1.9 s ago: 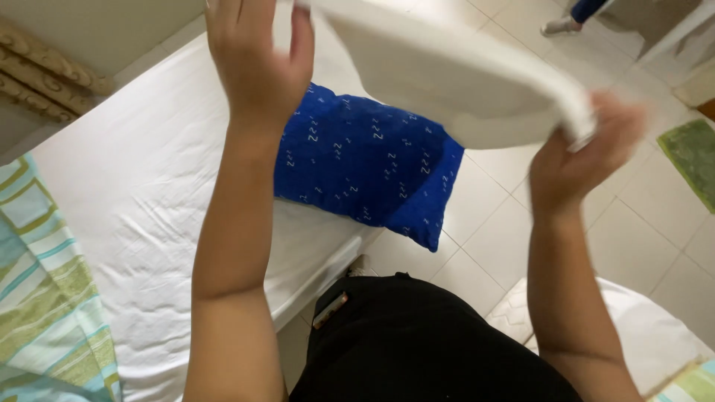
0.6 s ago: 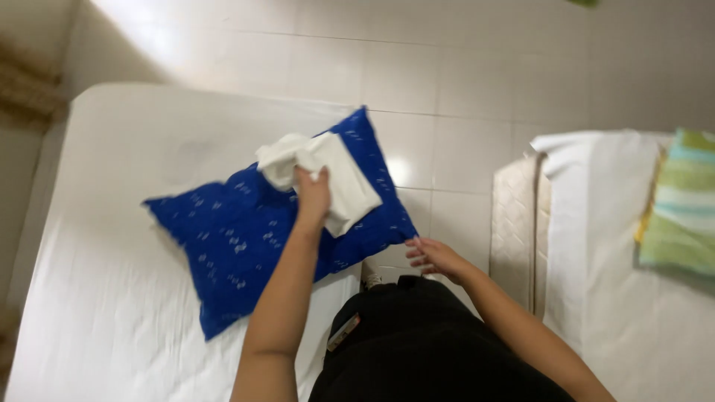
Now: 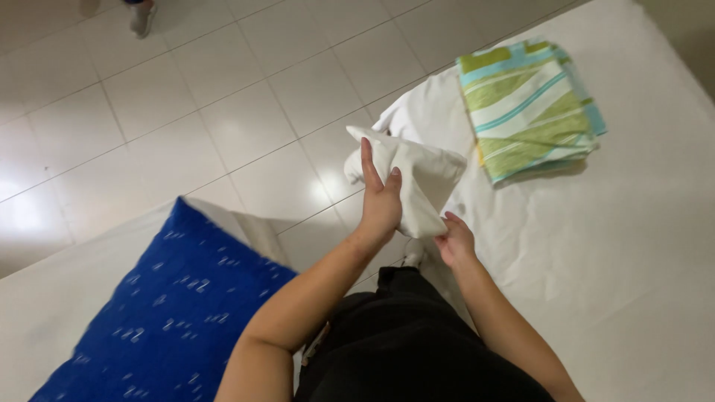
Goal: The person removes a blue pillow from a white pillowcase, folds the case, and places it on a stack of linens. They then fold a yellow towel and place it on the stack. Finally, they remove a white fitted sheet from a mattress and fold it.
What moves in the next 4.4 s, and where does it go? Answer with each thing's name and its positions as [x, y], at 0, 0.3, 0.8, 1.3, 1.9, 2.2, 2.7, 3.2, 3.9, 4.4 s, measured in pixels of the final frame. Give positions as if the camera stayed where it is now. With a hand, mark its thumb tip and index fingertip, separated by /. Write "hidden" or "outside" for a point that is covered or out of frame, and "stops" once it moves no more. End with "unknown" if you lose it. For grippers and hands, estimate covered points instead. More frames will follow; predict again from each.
white pillowcase: [413, 181] [441, 149] [529, 61] [500, 101] stops
blue patterned pillow: [168, 318] [168, 318] [168, 318] [168, 318] [168, 318] [168, 318] [180, 316] [190, 297] [191, 261] [191, 261]
left hand: [394, 171]/[364, 140] [420, 101]/[404, 76] [485, 2]/outside [384, 155]/[373, 146] [297, 251]/[275, 253] [262, 302]/[239, 311] [209, 319]/[176, 325] [219, 278]/[215, 284] [350, 197]/[338, 186] [420, 152]/[404, 156]
right hand: [446, 218]/[449, 212] [495, 186]/[500, 177] [552, 141]/[555, 129] [450, 193]/[452, 181] [382, 226]/[368, 208] [373, 240]/[359, 222] [350, 279]/[342, 259] [350, 296]/[352, 274] [459, 244]/[461, 243] [481, 208]/[486, 210]

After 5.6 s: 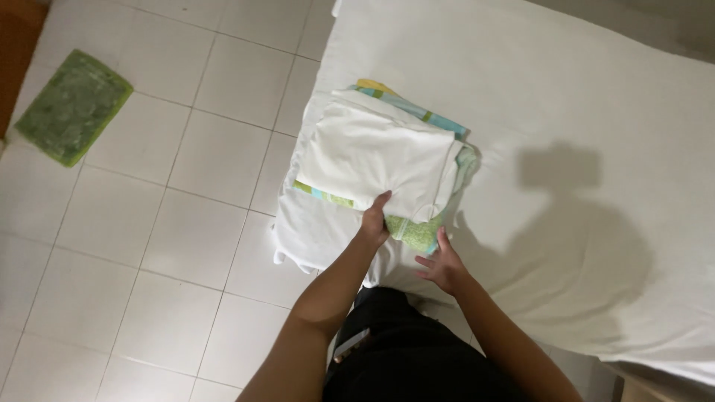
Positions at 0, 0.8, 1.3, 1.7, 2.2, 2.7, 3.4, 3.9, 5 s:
white pillowcase: [380, 156] [382, 233] [390, 344] outside outside outside outside outside outside
folded green striped linens: [391, 168] [399, 226] [403, 318] outside outside outside outside outside outside
yellow towel: hidden hidden hidden [436, 375] outside outside outside outside [445, 401]
left hand: [388, 194]/[397, 193] [398, 254]/[400, 245] [360, 376]/[362, 332] outside outside outside outside outside outside/[384, 394]
right hand: [440, 227]/[434, 232] [427, 209]/[415, 213] [399, 272]/[382, 280] [374, 362]/[359, 368] outside outside outside outside outside

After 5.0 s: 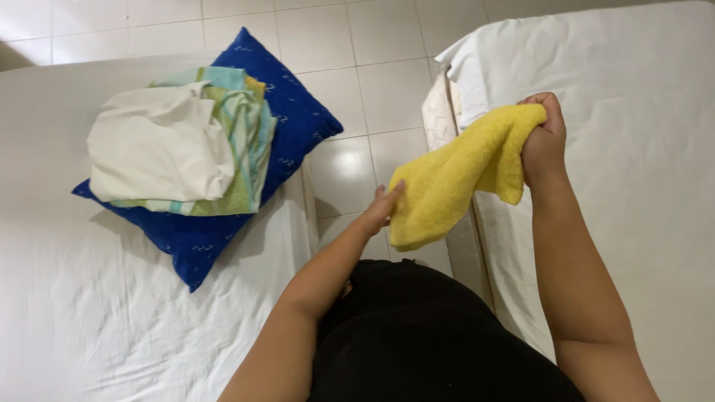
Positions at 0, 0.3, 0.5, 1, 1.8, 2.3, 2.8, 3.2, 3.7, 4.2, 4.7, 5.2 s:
yellow towel: [464, 173] [463, 170] [478, 174] [449, 156] [424, 162] [418, 196] [405, 193] [398, 179] [233, 34] [206, 146] [213, 128] [213, 128]
left hand: [405, 182]/[385, 182] [494, 173]/[471, 119] [473, 160]/[479, 120] [401, 114]/[405, 108] [383, 127]/[381, 113] [411, 152]/[409, 141] [402, 164]/[402, 165] [326, 163]/[322, 164] [81, 40]/[89, 30] [207, 173]/[167, 165] [389, 131]/[386, 115] [435, 117]/[432, 110]
right hand: [519, 113]/[523, 110] [496, 143]/[498, 124] [503, 147]/[507, 130] [516, 154]/[526, 148] [490, 175]/[489, 165] [445, 182]/[433, 158] [440, 195]/[432, 187] [446, 163]/[441, 160] [323, 88]/[313, 93] [289, 202]/[279, 188] [429, 172]/[431, 161] [494, 152]/[495, 148]

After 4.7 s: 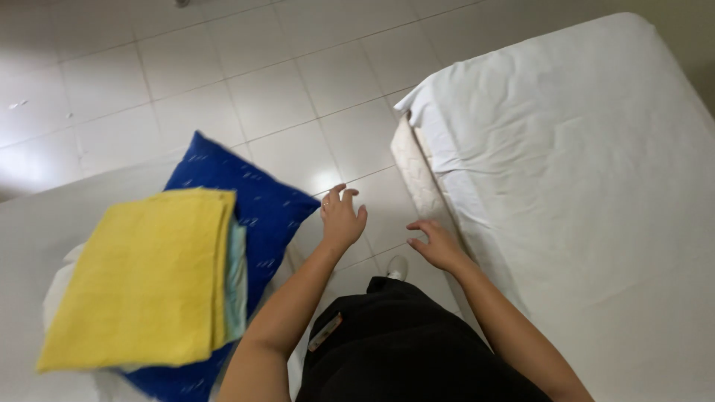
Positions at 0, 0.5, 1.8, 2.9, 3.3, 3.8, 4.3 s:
white bed sheet: [581, 212] [581, 212] [581, 212] [506, 136] [520, 132] [573, 137] [588, 182]
left hand: [361, 212]/[354, 195] [402, 171]/[398, 163] [443, 140]/[430, 136] [409, 134]/[393, 130] [408, 130]/[393, 123] [478, 136]/[476, 127] [501, 137]/[498, 130]
right hand: [409, 244]/[409, 230] [468, 202]/[467, 195] [534, 253]/[535, 241] [451, 160]/[457, 159] [457, 136]/[461, 141] [494, 142]/[500, 151] [505, 197]/[524, 178]

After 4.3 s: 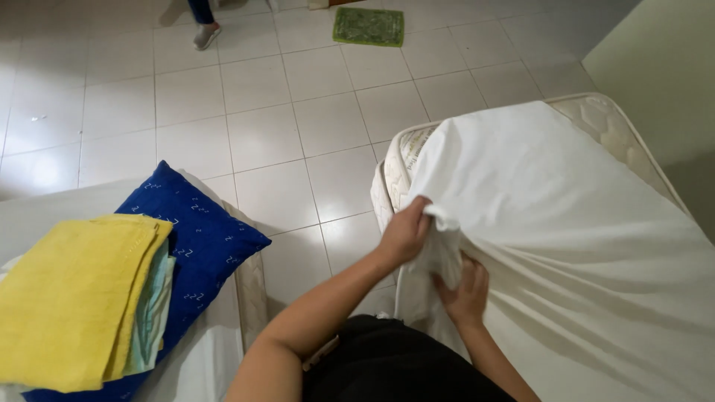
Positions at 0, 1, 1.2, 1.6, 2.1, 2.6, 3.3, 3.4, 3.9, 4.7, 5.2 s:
white bed sheet: [559, 262] [601, 375] [584, 369] [586, 349] [552, 291] [558, 327] [526, 272] [528, 273] [533, 281] [539, 288] [522, 294]
left hand: [429, 211]/[429, 203] [442, 197]/[460, 183] [474, 211]/[489, 199] [551, 289]/[563, 270] [365, 231]/[352, 213] [415, 238]/[414, 236] [385, 275]/[377, 273] [398, 275]/[390, 272] [435, 333]/[431, 304] [434, 345]/[414, 337] [375, 338]/[372, 314]
right hand: [444, 273]/[465, 254] outside outside [539, 304]/[560, 277] outside [455, 333]/[454, 322] [449, 329]/[445, 325] [440, 323]/[440, 319] [439, 320]/[438, 313] [457, 317]/[457, 297] [402, 297]/[402, 291]

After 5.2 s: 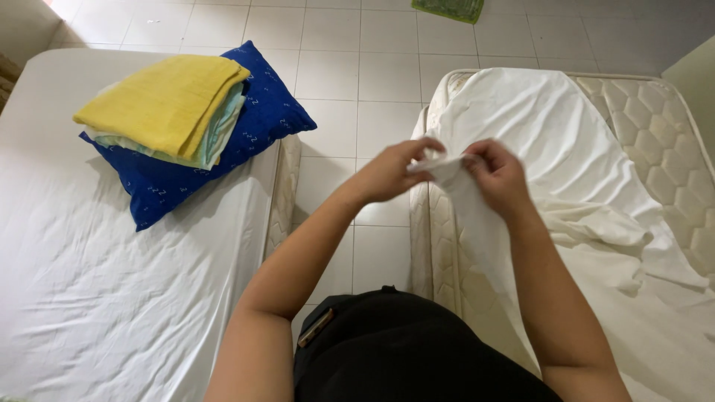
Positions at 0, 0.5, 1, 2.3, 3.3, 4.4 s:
white bed sheet: [564, 229] [575, 239] [588, 255] [565, 248] [571, 250] [561, 235]
left hand: [435, 180]/[436, 163] [435, 152]/[433, 141] [488, 185]/[494, 176] [460, 214]/[460, 208] [444, 232]/[447, 223] [430, 203]/[432, 203]
right hand: [462, 164]/[463, 162] [506, 164]/[510, 163] [525, 173]/[531, 168] [424, 196]/[431, 192] [454, 220]/[456, 212] [441, 186]/[443, 178]

